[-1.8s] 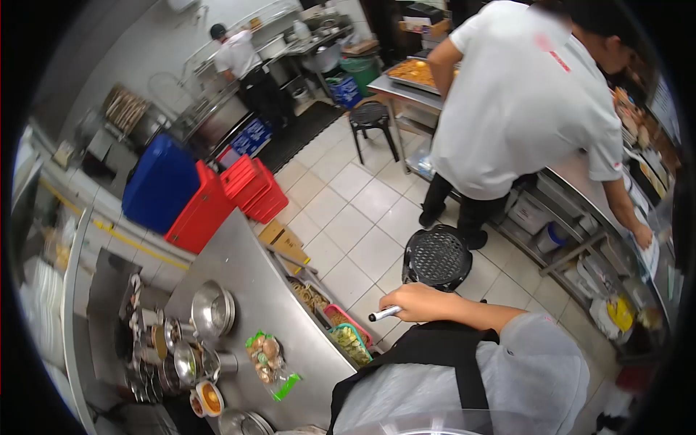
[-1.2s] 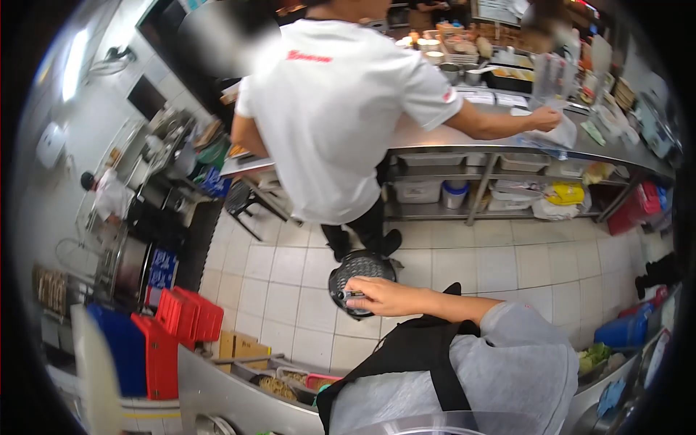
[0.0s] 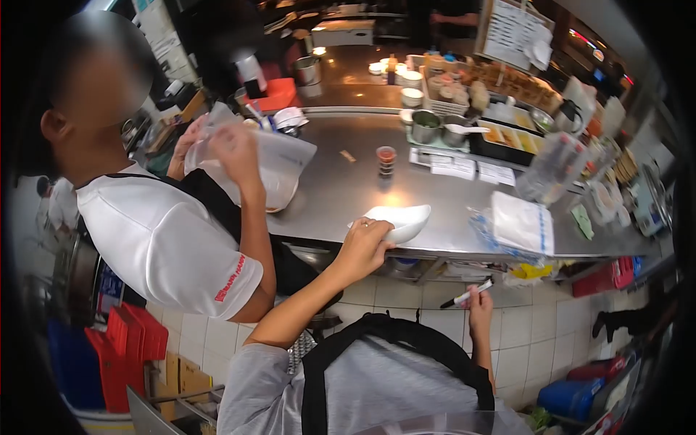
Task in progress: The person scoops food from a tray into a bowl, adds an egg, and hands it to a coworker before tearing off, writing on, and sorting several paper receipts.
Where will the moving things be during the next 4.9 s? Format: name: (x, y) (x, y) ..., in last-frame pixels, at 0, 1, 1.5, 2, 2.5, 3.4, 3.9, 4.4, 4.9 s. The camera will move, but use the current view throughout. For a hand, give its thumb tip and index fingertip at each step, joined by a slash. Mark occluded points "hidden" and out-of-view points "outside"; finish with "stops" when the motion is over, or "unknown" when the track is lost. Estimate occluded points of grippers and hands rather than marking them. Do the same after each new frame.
black and white marker: (468, 295) (279, 94) (257, 104) (262, 107) (262, 107) (262, 107) hidden hidden hidden
white square bowl: (394, 223) (256, 187) (244, 191) (215, 214) (226, 196) (234, 182) stops
white bowl of meat and egg: (281, 198) (281, 198) (281, 198) (281, 198) (273, 191) (240, 160) stops
curled paper receipts: hidden (169, 88) (169, 88) (169, 88) (169, 88) (169, 88) (169, 88) (168, 86) (173, 73)
left hand: (391, 245)/(390, 232) (246, 197)/(242, 195) (235, 204)/(231, 199) (224, 216)/(220, 212) (238, 201)/(237, 199) (191, 214)/(187, 210) (164, 123)/(161, 119) (171, 83)/(167, 83) (167, 77)/(166, 75)
right hand: (470, 289)/(464, 292) (281, 87)/(284, 80) (259, 107)/(256, 99) (296, 151)/(297, 147) (293, 176)/(295, 183) (269, 138)/(269, 141) (236, 149)/(236, 148) (274, 134)/(274, 134) (276, 132)/(276, 132)

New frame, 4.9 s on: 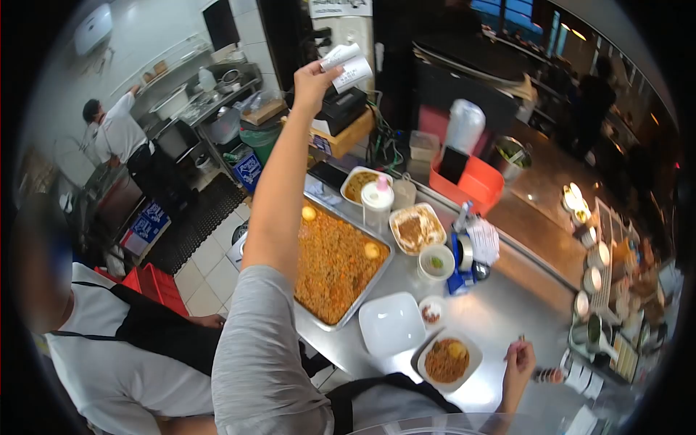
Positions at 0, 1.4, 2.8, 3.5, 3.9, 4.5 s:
curled paper receipts: (343, 60) outside outside outside (307, 425) (374, 375)
small paper receipt: (353, 75) (593, 398) hidden hidden hidden hidden
metal serving spoon: (272, 240) (272, 240) (272, 240) (271, 241) (289, 216) (353, 235)
left hand: (343, 70)/(339, 62) outside outside outside (308, 394)/(315, 399) (378, 347)/(381, 353)
right hand: (512, 346)/(513, 347) (601, 398)/(603, 392) (559, 396)/(559, 391) (241, 261)/(241, 258) (279, 222)/(282, 222) (380, 247)/(381, 245)

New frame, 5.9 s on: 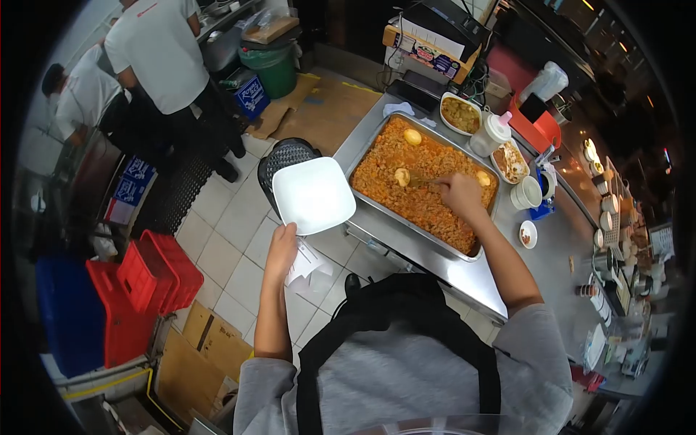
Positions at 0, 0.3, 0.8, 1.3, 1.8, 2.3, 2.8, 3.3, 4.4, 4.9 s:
white square bowl: (313, 196) (319, 174) (384, 152) (366, 154) (355, 153) (397, 151) (355, 152) (349, 150) (377, 153) (348, 152)
curled paper receipts: (308, 271) (304, 241) (350, 203) (335, 208) (327, 208) (358, 201) (327, 210) (321, 206) (345, 207) (319, 211)
metal serving spoon: (424, 181) (420, 182) (426, 140) (458, 160) (452, 155) (443, 135) (464, 168) (447, 172) (480, 143) (440, 174)
left hand: (292, 223)/(300, 234) (293, 198)/(298, 211) (357, 164)/(357, 174) (337, 168)/(341, 179) (331, 165)/(332, 177) (367, 164)/(370, 174) (329, 170)/(336, 178) (321, 166)/(329, 174) (350, 168)/(352, 175) (320, 172)/(327, 179)
right hand: (447, 187)/(442, 182) (440, 188)/(433, 184) (445, 158)/(437, 150) (464, 174)/(461, 169) (464, 165)/(458, 162) (461, 168)/(452, 155) (474, 187)/(471, 180) (458, 183)/(451, 178) (487, 171)/(485, 158) (446, 181)/(439, 175)

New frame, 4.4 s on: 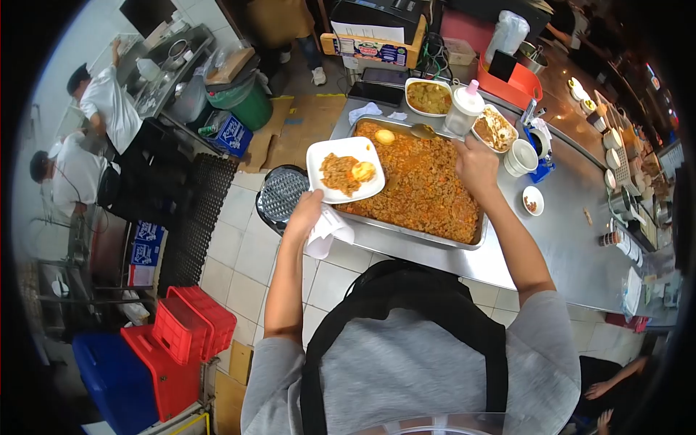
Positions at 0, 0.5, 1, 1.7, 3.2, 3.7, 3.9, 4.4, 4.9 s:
white square bowl: (346, 170) (317, 177) (336, 170) (350, 170) (365, 163) (337, 181) (338, 183) (369, 177) (361, 184)
curled paper receipts: (328, 232) (305, 242) (319, 230) (330, 233) (342, 227) (327, 245) (329, 247) (351, 244) (348, 251)
metal serving spoon: (435, 134) (406, 176) (419, 149) (434, 136) (409, 135) (411, 173) (417, 163) (396, 170) (462, 206)
left hand: (322, 194)/(328, 198) (294, 205)/(305, 210) (311, 193)/(318, 198) (325, 194)/(333, 199) (337, 188)/(344, 194) (315, 208)/(325, 213) (317, 209)/(326, 214) (344, 203)/(355, 209) (337, 213)/(348, 218)
right hand: (463, 154)/(457, 141) (427, 175)/(418, 170) (446, 153)/(438, 148) (464, 151)/(457, 143) (452, 159)/(441, 149) (433, 176)/(426, 170) (439, 167)/(432, 164) (439, 187)/(426, 172) (490, 229)/(483, 214)

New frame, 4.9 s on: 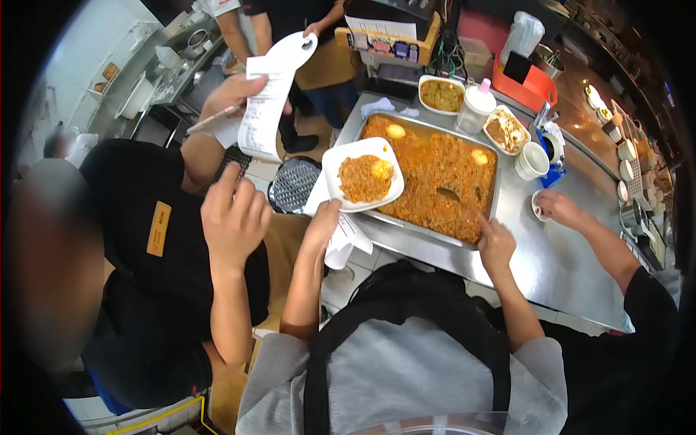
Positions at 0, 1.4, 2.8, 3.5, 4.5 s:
white square bowl: (362, 175) (398, 174) (413, 166) (415, 173) (535, 205)
curled paper receipts: (345, 239) (367, 241) (380, 232) (364, 231) (477, 255)
metal serving spoon: (460, 203) (444, 259) stops
left hand: (337, 202)/(348, 207) (369, 199)/(380, 207) (384, 189)/(395, 198) (377, 187)/(382, 202) (499, 211)/(494, 224)
right hand: (490, 230)/(483, 214) (471, 239)/(472, 239) (499, 231)/(499, 232) (469, 308)/(467, 308) (549, 264)/(543, 246)

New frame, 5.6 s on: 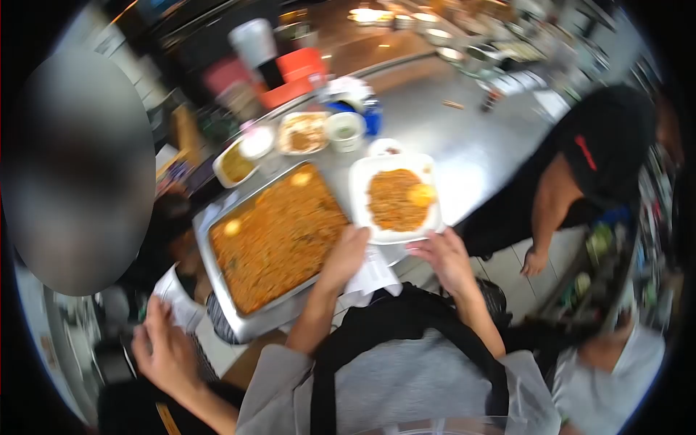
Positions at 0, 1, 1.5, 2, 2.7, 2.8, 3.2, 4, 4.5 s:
white square bowl: (396, 198) (478, 199) (514, 326) (541, 391) (581, 342) (589, 322) (606, 265) (568, 278) (518, 361)
curled paper receipts: (371, 276) (460, 188) (549, 292) (488, 314) (485, 316) (515, 310) (578, 277) (564, 345) (518, 400)
left hand: (368, 229)/(377, 238) (452, 128)/(459, 142) (580, 259)/(560, 276) (509, 302)/(502, 300) (502, 302)/(489, 303) (531, 293)/(519, 298) (587, 259)/(581, 266) (564, 333)/(560, 335) (518, 385)/(515, 387)
right hand: (430, 231)/(422, 223) (501, 224)/(496, 211) (508, 353)/(512, 345) (528, 410)/(532, 404) (578, 359)/(577, 353) (587, 341)/(586, 336) (608, 281)/(605, 277) (582, 272)/(575, 270) (533, 341)/(522, 342)

